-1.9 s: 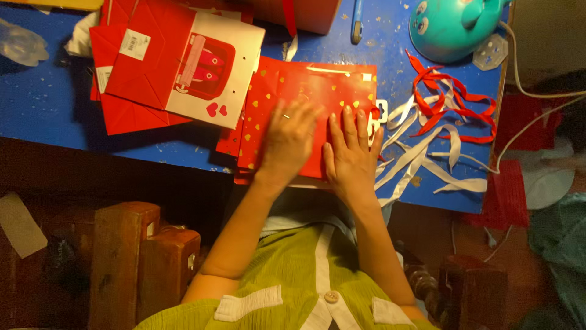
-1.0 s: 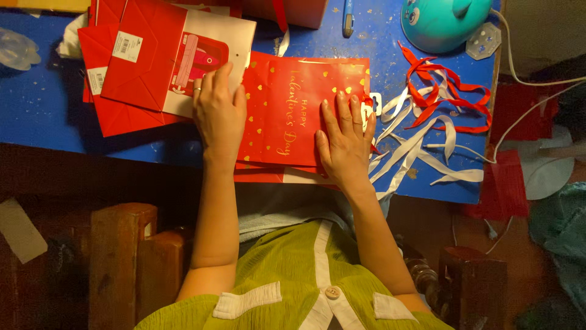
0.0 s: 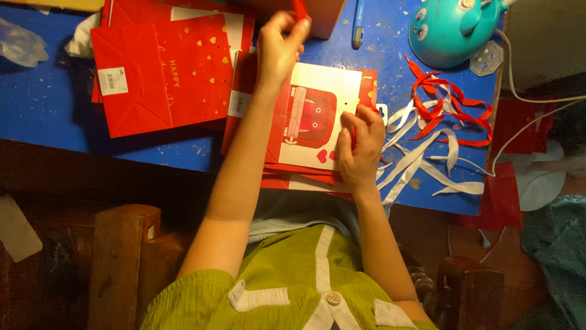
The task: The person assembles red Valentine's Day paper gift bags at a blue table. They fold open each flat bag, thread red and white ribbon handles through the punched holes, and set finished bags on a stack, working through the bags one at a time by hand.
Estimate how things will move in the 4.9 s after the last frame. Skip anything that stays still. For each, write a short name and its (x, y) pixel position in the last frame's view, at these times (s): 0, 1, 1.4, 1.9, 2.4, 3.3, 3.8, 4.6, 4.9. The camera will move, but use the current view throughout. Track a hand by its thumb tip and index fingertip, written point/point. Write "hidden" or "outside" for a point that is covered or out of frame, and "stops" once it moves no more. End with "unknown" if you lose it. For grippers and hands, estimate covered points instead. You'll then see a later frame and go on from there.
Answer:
red ribbon: (300, 11) (388, 127) (359, 139) (355, 144) (363, 148) (338, 142) (338, 145) (332, 137) (338, 142)
left hand: (316, 14)/(307, 10) (344, 143)/(342, 126) (346, 151)/(340, 113) (338, 144)/(337, 123) (343, 148)/(345, 133) (340, 146)/(342, 135) (336, 139)/(334, 142) (327, 135)/(319, 112) (336, 141)/(325, 110)
right hand: (344, 130)/(345, 117) (472, 148)/(463, 133) (364, 137)/(370, 129) (355, 143)/(357, 138) (354, 146)/(356, 142) (349, 150)/(355, 138) (351, 149)/(354, 143) stops

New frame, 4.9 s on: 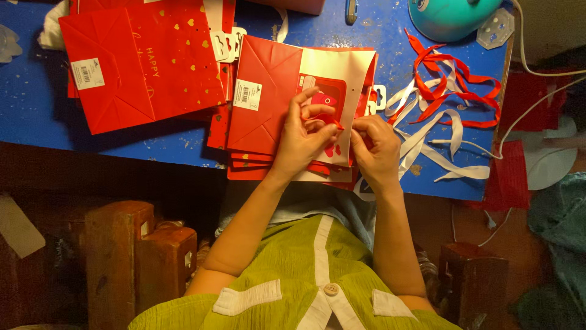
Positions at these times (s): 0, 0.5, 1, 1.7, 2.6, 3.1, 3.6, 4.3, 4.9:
cream and red "Packed with Love" gift bag: (300, 101) (300, 101) (300, 100) (301, 100) (301, 100) (300, 100) (305, 108) (309, 112) (308, 113)
red ribbon: (335, 126) (333, 123) (330, 121) (330, 119) (328, 119) (314, 145) (328, 163) (306, 121) (306, 120)
left hand: (333, 126)/(320, 93) (333, 119)/(331, 118) (330, 117)/(327, 115) (326, 118)/(325, 113) (312, 108)/(316, 108) (324, 122)/(325, 125) (335, 175)/(330, 176) (292, 105)/(283, 95) (291, 117)/(291, 108)
right hand: (349, 130)/(352, 126) (348, 130)/(350, 126) (348, 131)/(350, 126) (349, 131)/(351, 127) (352, 131)/(355, 124) (363, 125)/(356, 116) (360, 130)/(355, 115) (356, 124)/(356, 114) (354, 124)/(356, 114)

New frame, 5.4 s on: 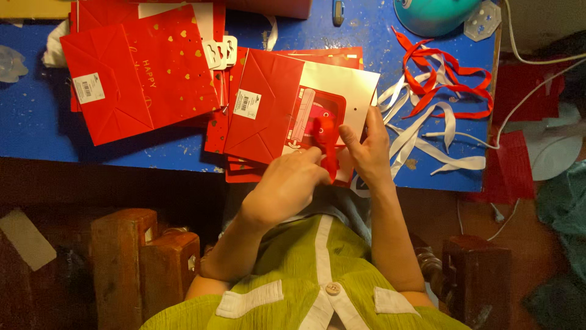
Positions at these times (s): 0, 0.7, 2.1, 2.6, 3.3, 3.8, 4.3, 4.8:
red ribbon: (327, 147) (320, 154) (306, 167) (302, 168) (301, 164) (302, 162) (303, 168) (307, 161)
left hand: (315, 187)/(329, 185) (329, 130)/(316, 107) (332, 110)/(334, 128) (332, 115)/(325, 133) (337, 100)/(333, 120) (335, 99)/(335, 119) (336, 101)/(340, 117) (339, 103)/(339, 121)
right hand: (339, 124)/(352, 105) (327, 160)/(359, 93) (336, 138)/(352, 102) (333, 139)/(346, 100) (339, 137)/(345, 107) (353, 113)/(349, 107) (353, 116)/(353, 105) (354, 115)/(356, 105)

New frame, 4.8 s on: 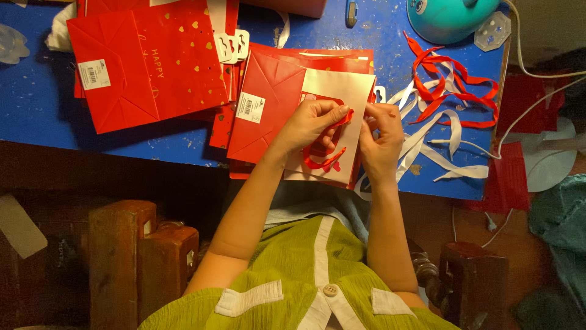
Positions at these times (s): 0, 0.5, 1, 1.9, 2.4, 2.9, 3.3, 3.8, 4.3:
red ribbon: (310, 161) (316, 158) (330, 132) (336, 133) (338, 130) (371, 117) (394, 118) (393, 117) (344, 109)
left hand: (346, 106)/(345, 123) (347, 108)/(349, 122) (306, 97)/(323, 103) (339, 112)/(344, 114) (343, 116)/(345, 110) (345, 120)/(346, 108) (347, 125)/(348, 118) (370, 154)/(361, 110) (328, 132)/(327, 98)
right hand: (360, 118)/(362, 108) (360, 119)/(363, 109) (362, 119)/(365, 113) (373, 116)/(377, 113) (377, 117)/(379, 118) (379, 118)/(384, 114) (426, 120)/(422, 120) (441, 126)/(440, 122) (351, 131)/(344, 111)

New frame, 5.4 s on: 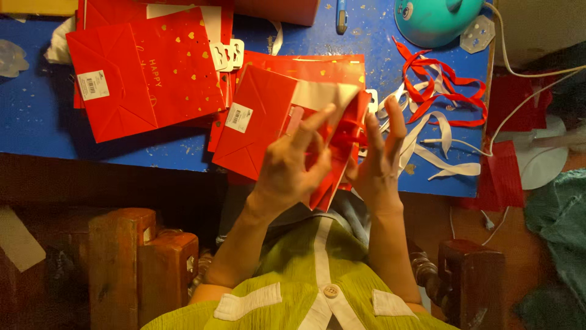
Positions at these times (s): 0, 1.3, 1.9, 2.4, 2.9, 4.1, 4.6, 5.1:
cream and red "Packed with Love" gift bag: (288, 133) (287, 121) (285, 119) (285, 118) (288, 118) stops
red ribbon: (444, 95) (439, 100) (415, 115) (405, 113) (397, 125) (351, 150) (360, 146) (356, 147)
bunch of white ribbons: (417, 137) (417, 137) (417, 137) (417, 137) (417, 137) (417, 137) (402, 140) (420, 92)
left hand: (325, 151)/(326, 108) (357, 149)/(339, 113) (339, 151)/(332, 126) (321, 148)/(324, 132) (324, 153)/(330, 140) (320, 133)/(318, 129) stops
right hand: (345, 145)/(366, 118) (403, 126)/(407, 115) (360, 131)/(361, 126) (341, 143)/(343, 137) (339, 147)/(343, 142) (348, 164)/(369, 135) (390, 143)/(421, 121) (398, 102)/(401, 96)

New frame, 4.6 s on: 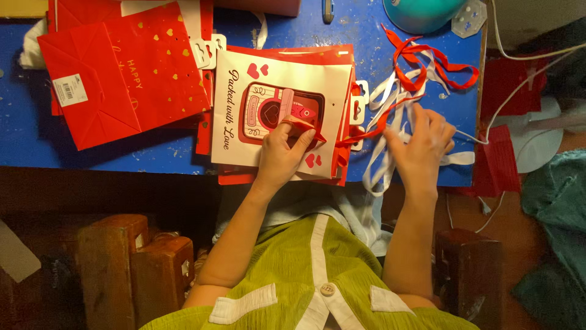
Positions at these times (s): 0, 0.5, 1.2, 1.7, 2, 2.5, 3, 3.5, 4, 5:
red ribbon: (353, 139) (349, 140) (304, 123) (293, 121) (284, 115) (289, 125) (305, 128) (280, 124) (246, 134) (320, 133)
bunch of white ribbons: (396, 130) (411, 81) (411, 91) stops
left hand: (313, 131)/(309, 126) (313, 129)/(311, 124) (294, 116)/(298, 111) (300, 123)/(302, 119) (286, 115)/(290, 110) (291, 117)/(294, 117) (318, 141)/(315, 133) (269, 123)/(271, 116) (154, 94)/(167, 78) (326, 117)/(315, 104)
right hand: (384, 134)/(414, 110) (391, 91)/(393, 85) (333, 145)/(333, 135) (334, 143)/(335, 139) (330, 146)/(333, 142) (342, 131)/(336, 134) (336, 137)/(339, 137) (339, 136)/(344, 138) (342, 135)/(346, 136) (343, 141)/(340, 119)

